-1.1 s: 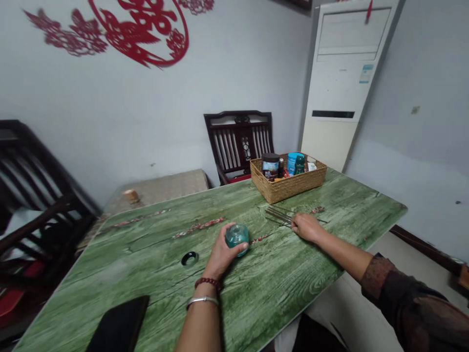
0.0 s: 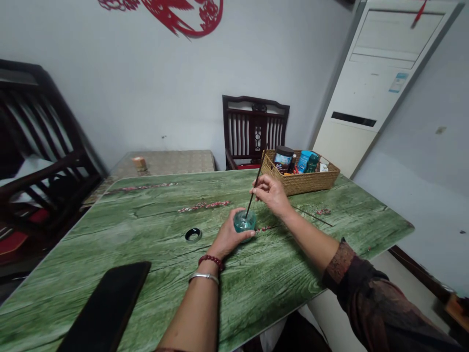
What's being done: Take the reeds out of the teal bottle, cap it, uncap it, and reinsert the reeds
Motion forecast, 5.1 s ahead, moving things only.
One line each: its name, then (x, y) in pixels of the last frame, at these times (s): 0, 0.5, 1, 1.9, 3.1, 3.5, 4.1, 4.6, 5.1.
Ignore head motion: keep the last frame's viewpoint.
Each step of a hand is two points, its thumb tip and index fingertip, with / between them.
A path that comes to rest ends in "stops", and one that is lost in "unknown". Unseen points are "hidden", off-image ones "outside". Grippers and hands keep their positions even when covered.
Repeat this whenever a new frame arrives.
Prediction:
thin dark reed: hidden hidden hidden (290, 184) (249, 189) stops
thin dark reed: hidden hidden hidden hidden hidden (294, 220) (288, 226) (280, 174) (245, 186)
right hand: (250, 191)/(254, 188) (301, 201)/(298, 202) (302, 225)/(298, 222) (286, 188)/(288, 185) (306, 223)/(299, 219) (301, 227)/(300, 224) (293, 223)/(293, 227) (275, 179)/(278, 176) (250, 200)/(250, 196)

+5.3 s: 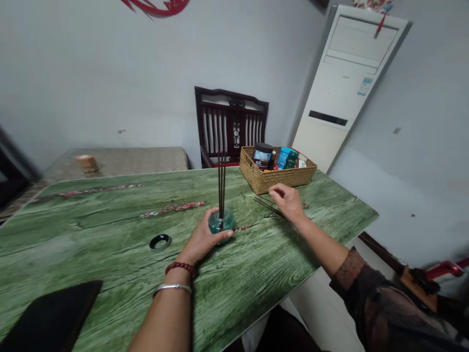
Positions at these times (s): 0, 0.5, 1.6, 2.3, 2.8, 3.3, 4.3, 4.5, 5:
thin dark reed: hidden (278, 212) (261, 167) (220, 187) (220, 187) (220, 187) hidden hidden hidden
thin dark reed: hidden hidden hidden (294, 221) (294, 221) (276, 217) (231, 181) (223, 186) (213, 188)
right hand: (270, 195)/(266, 196) (284, 219)/(280, 218) (253, 175)/(257, 173) (254, 203)/(250, 201) (281, 217)/(281, 216) (276, 220)/(275, 217) (227, 182)/(230, 180) (223, 200)/(224, 196) (282, 207)/(282, 207)

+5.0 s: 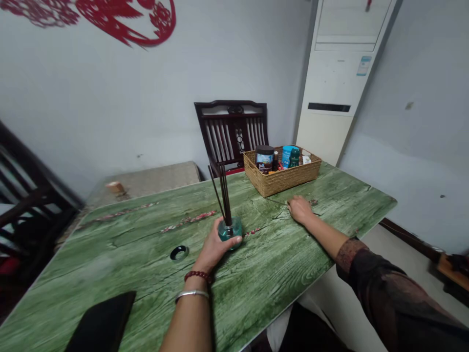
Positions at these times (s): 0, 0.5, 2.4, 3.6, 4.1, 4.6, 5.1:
teal glass bottle: (230, 231) (230, 232) (214, 200) (216, 197) (213, 201) (214, 213) (225, 240)
thin dark reed: (225, 196) (225, 196) (205, 169) (208, 168) (204, 168) (205, 179) (222, 200)
thin dark reed: (290, 205) (283, 219) hidden hidden hidden hidden hidden
left hand: (241, 236)/(229, 219) (241, 238)/(230, 219) (218, 197)/(201, 187) (193, 240)/(179, 215) (218, 191)/(198, 181) (223, 206)/(209, 197) (235, 236)/(219, 217)
right hand: (289, 205)/(290, 205) (288, 213)/(288, 215) (247, 219)/(246, 218) (251, 216)/(244, 198) (233, 221)/(230, 212) (234, 220)/(231, 213) (226, 211)/(225, 200)

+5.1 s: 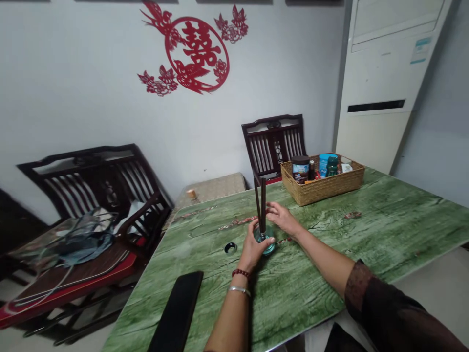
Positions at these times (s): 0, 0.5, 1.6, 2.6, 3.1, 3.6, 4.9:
ring-shaped bottle cap: (231, 248) (231, 248) hidden (242, 222) (262, 224) stops
thin dark reed: (262, 205) (266, 203) (309, 212) hidden hidden hidden hidden
left hand: (273, 238)/(260, 219) (274, 246)/(267, 225) (244, 240)/(240, 229) (237, 224)/(237, 218) (263, 231)/(256, 227) (266, 235)/(260, 225) (265, 233)/(256, 214)
right hand: (266, 215)/(265, 205) (263, 210)/(264, 214) (318, 215)/(320, 211) (261, 252)/(261, 228) stops

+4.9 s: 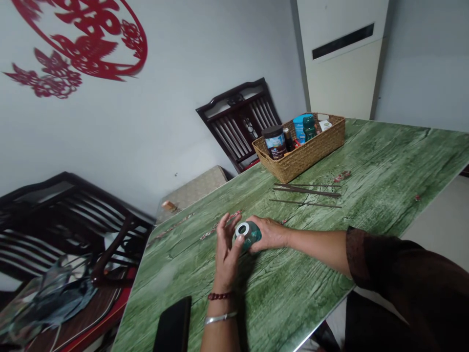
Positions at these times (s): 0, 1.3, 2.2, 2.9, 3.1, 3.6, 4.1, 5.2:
ring-shaped bottle cap: (242, 230) (241, 226) (241, 226) (240, 225) (240, 226) (242, 223) (241, 224) (211, 251)
left hand: (246, 235)/(231, 216) (210, 271)/(220, 277) (242, 261)/(236, 275) (244, 228)/(240, 213) (250, 228)/(234, 214) (208, 233)/(216, 218) (248, 229)/(237, 213) (248, 230)/(233, 213)
right hand: (250, 253)/(245, 226) (294, 164)/(308, 183) (277, 233)/(295, 236) (249, 246)/(245, 220) (250, 247)/(245, 220) (249, 248)/(246, 220) (250, 246)/(246, 220) (251, 237)/(245, 208)

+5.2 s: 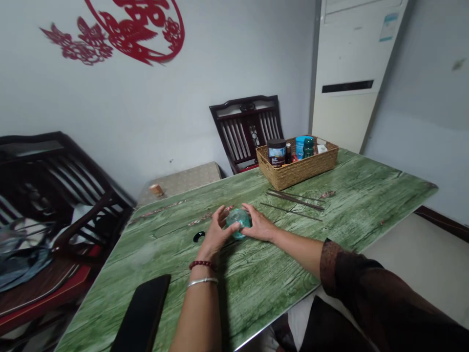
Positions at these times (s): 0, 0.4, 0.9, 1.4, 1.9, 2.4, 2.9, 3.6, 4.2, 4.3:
thin dark reed: hidden hidden (280, 195) (234, 186) (229, 191) stops
thin dark reed: hidden hidden hidden hidden hidden hidden hidden (283, 200) (243, 173) (240, 176)
left hand: (240, 221)/(227, 205) (249, 226)/(235, 209) stops
right hand: (239, 230)/(240, 203) (293, 211)/(293, 208) (280, 199)/(277, 199) (230, 190)/(235, 187) (238, 208)/(238, 205) (298, 201)/(295, 199) (297, 207)/(297, 207) (288, 204)/(287, 208) (238, 176)/(244, 174) (232, 181)/(241, 179)

